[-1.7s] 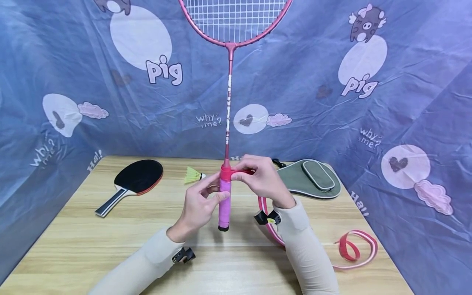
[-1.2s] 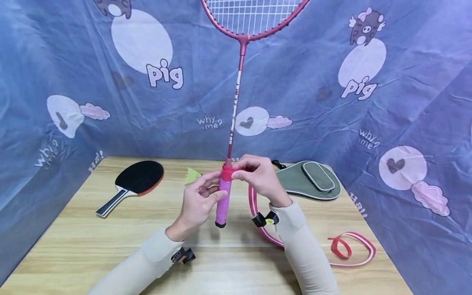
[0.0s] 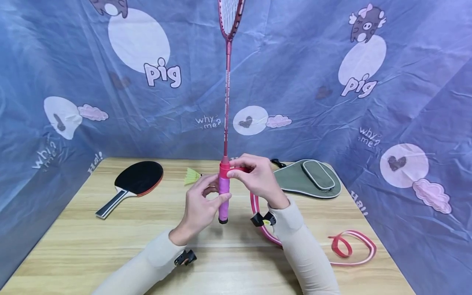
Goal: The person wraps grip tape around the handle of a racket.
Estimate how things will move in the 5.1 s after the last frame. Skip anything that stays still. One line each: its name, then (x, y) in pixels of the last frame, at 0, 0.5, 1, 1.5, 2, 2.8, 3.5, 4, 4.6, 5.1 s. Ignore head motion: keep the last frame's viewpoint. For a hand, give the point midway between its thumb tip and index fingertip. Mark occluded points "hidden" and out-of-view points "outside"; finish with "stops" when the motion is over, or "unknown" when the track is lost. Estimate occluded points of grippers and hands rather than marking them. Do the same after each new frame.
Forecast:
pink badminton racket: (227, 105) (231, 106) (238, 105) (231, 105) (235, 100) (235, 101) (228, 103) (231, 105) (232, 103) (231, 99)
left hand: (232, 186) (234, 188) (231, 187) (231, 187) (233, 186) (238, 192) (238, 193) (238, 193) (238, 193) (235, 189)

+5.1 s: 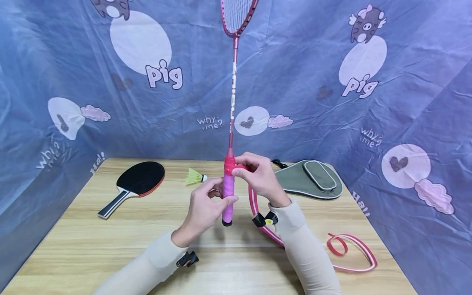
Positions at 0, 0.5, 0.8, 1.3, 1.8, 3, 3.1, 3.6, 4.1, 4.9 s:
left hand: (238, 192) (239, 195) (239, 197) stops
right hand: (233, 169) (233, 171) (233, 174) (236, 178) (235, 179) (234, 179) (234, 179) (233, 176) (236, 178) (238, 179)

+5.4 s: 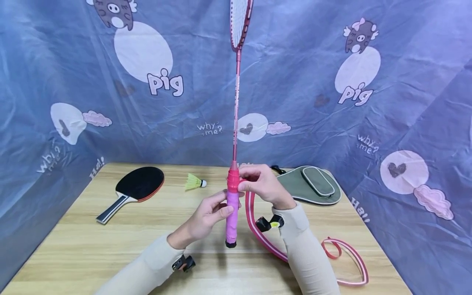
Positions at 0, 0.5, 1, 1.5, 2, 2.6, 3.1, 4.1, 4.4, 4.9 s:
pink badminton racket: (237, 112) (226, 108) (227, 106) (240, 108) (237, 108) (243, 109) (240, 103) (236, 104) (242, 106) (236, 107)
red grip tape: (262, 239) (268, 240) (266, 241) (269, 241) (267, 241) (267, 242) (268, 243) (267, 241) (268, 245) (270, 245)

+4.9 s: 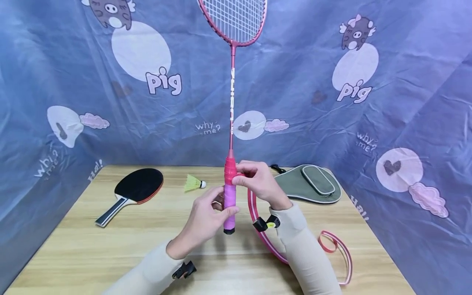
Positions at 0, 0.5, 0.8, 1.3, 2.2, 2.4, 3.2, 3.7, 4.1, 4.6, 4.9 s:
pink badminton racket: (232, 104) (231, 103) (232, 100) (231, 101) (245, 101) (243, 100) (224, 95) (229, 95) stops
red grip tape: (265, 239) (264, 239) (263, 239) (263, 241) (257, 243) (255, 244) (260, 240) (260, 240) (260, 240) (265, 238) (264, 239)
left hand: (241, 202) (237, 201) (236, 200) (238, 205) (241, 214) (240, 215) (234, 196) (231, 196) (233, 199) (236, 201) (237, 202)
right hand: (232, 178) (231, 178) (231, 177) (234, 180) (238, 191) (238, 191) (227, 174) (227, 174) (228, 178) (232, 179) (233, 179)

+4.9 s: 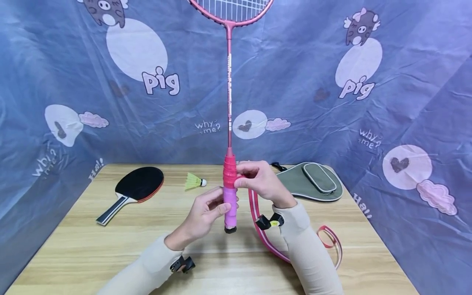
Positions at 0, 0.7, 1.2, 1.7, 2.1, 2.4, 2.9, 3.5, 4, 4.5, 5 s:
pink badminton racket: (229, 97) (232, 94) (232, 95) (237, 89) (226, 89) (229, 89) (228, 89) (220, 89) (244, 93) (234, 93) (237, 97)
red grip tape: (265, 239) (256, 244) (251, 244) (255, 243) (254, 241) (254, 241) (256, 241) (256, 243) (253, 247) (250, 244) (246, 248)
left hand: (238, 202) (238, 208) (239, 207) (231, 192) (231, 194) (231, 194) (234, 198) (236, 202) (232, 213) (232, 217) (230, 217)
right hand: (234, 180) (236, 187) (236, 186) (231, 174) (228, 175) (227, 178) (229, 182) (231, 185) (233, 194) (231, 195) (227, 195)

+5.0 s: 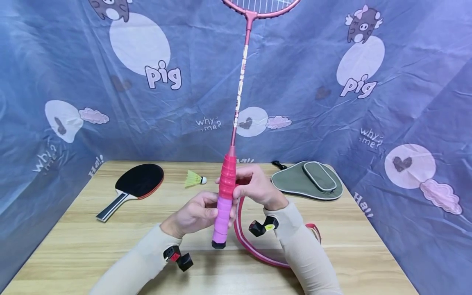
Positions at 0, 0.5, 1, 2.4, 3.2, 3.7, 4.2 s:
pink badminton racket: (240, 92) (252, 98) (257, 89) (240, 89) (221, 83) (222, 83) (229, 83)
red grip tape: (246, 243) (251, 244) (255, 240) stops
left hand: (231, 211) (232, 209) (227, 189) (229, 191) (231, 192) (232, 197) (232, 199)
right hand: (228, 189) (231, 189) (234, 174) (225, 181) (226, 177) (228, 179) (231, 182)

